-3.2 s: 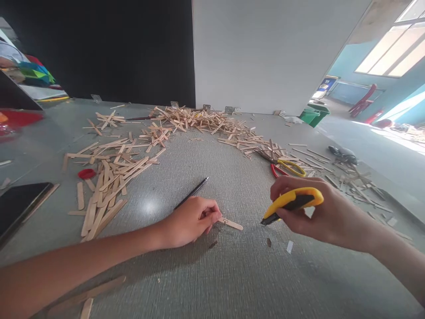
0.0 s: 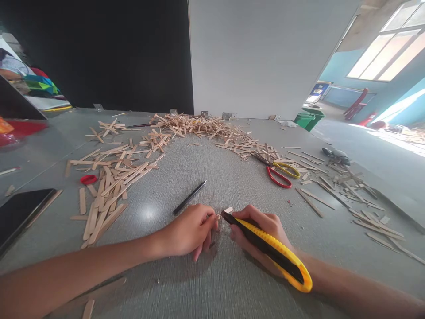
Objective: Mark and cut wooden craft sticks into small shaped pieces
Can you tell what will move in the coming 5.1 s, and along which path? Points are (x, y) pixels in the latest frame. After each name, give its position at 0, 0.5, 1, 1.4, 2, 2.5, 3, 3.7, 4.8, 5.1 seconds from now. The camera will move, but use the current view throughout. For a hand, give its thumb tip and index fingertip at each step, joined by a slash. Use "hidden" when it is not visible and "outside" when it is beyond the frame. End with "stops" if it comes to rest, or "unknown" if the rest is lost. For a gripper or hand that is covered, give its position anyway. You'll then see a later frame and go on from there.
wooden craft stick: (222, 214) (223, 213) (217, 204) (221, 211) (222, 214) (222, 214) (223, 216) (223, 211) (231, 218) (232, 219)
yellow and black utility knife: (269, 248) (267, 251) (269, 257) (269, 249) (269, 251) (267, 253) (267, 256) (273, 232) (278, 222) (279, 225)
left hand: (218, 217)/(215, 233) (219, 217)/(214, 233) (216, 209)/(214, 224) (222, 214)/(216, 230) (219, 219)/(215, 237) (216, 218)/(216, 238) (223, 219)/(217, 238) (216, 215)/(220, 233) (231, 220)/(234, 224) (230, 221)/(232, 233)
right hand: (234, 228)/(234, 228) (234, 230)/(232, 230) (235, 237)/(234, 238) (236, 227)/(235, 227) (235, 231)/(234, 229) (234, 232)/(234, 232) (233, 235)/(235, 234) (241, 205)/(237, 197) (243, 205)/(243, 205) (242, 207)/(245, 210)

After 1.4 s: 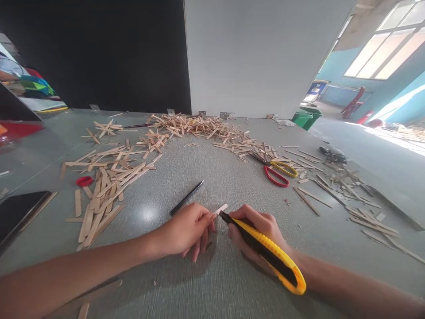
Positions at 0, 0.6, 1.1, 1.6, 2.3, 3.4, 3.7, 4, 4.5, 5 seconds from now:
wooden craft stick: (218, 211) (219, 214) (219, 214) (220, 216) (220, 211) (228, 218) (228, 219) (227, 218) (215, 195) (206, 178)
yellow and black utility knife: (265, 249) (264, 251) (262, 253) (262, 255) (269, 231) (273, 222) (274, 225) (273, 227) (235, 204) (235, 204)
scissors with red and yellow handles: (273, 167) (273, 167) (273, 167) (273, 167) (273, 167) (273, 167) (273, 167) (273, 167) (269, 167) (280, 178)
left hand: (219, 214)/(213, 231) (216, 219)/(212, 237) (213, 219)/(213, 238) (220, 219)/(214, 239) (213, 215)/(217, 233) (227, 220)/(231, 224) (227, 221)/(229, 233) (225, 218)/(225, 230) (220, 203)/(215, 205) (206, 189)/(207, 184)
right hand: (232, 227)/(231, 227) (231, 231)/(231, 229) (231, 232)/(231, 232) (230, 235)/(232, 234) (238, 205)/(234, 196) (239, 204)/(239, 205) (238, 207)/(242, 210) (237, 208)/(238, 208) (275, 175)/(269, 175) (280, 171)/(282, 171)

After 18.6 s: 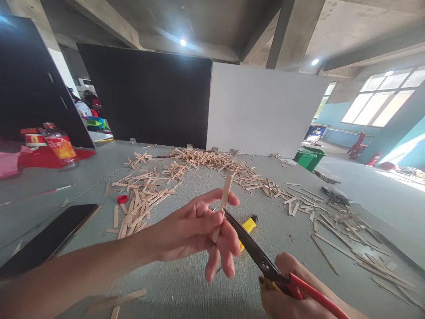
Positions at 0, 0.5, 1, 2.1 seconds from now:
wooden craft stick: (222, 206) (221, 205) (217, 209) (251, 257)
scissors with red and yellow handles: hidden (275, 267) (281, 267) (297, 246)
left hand: (224, 209)/(237, 210) (225, 198)/(222, 208) (224, 200)/(217, 212) (254, 260)/(252, 242)

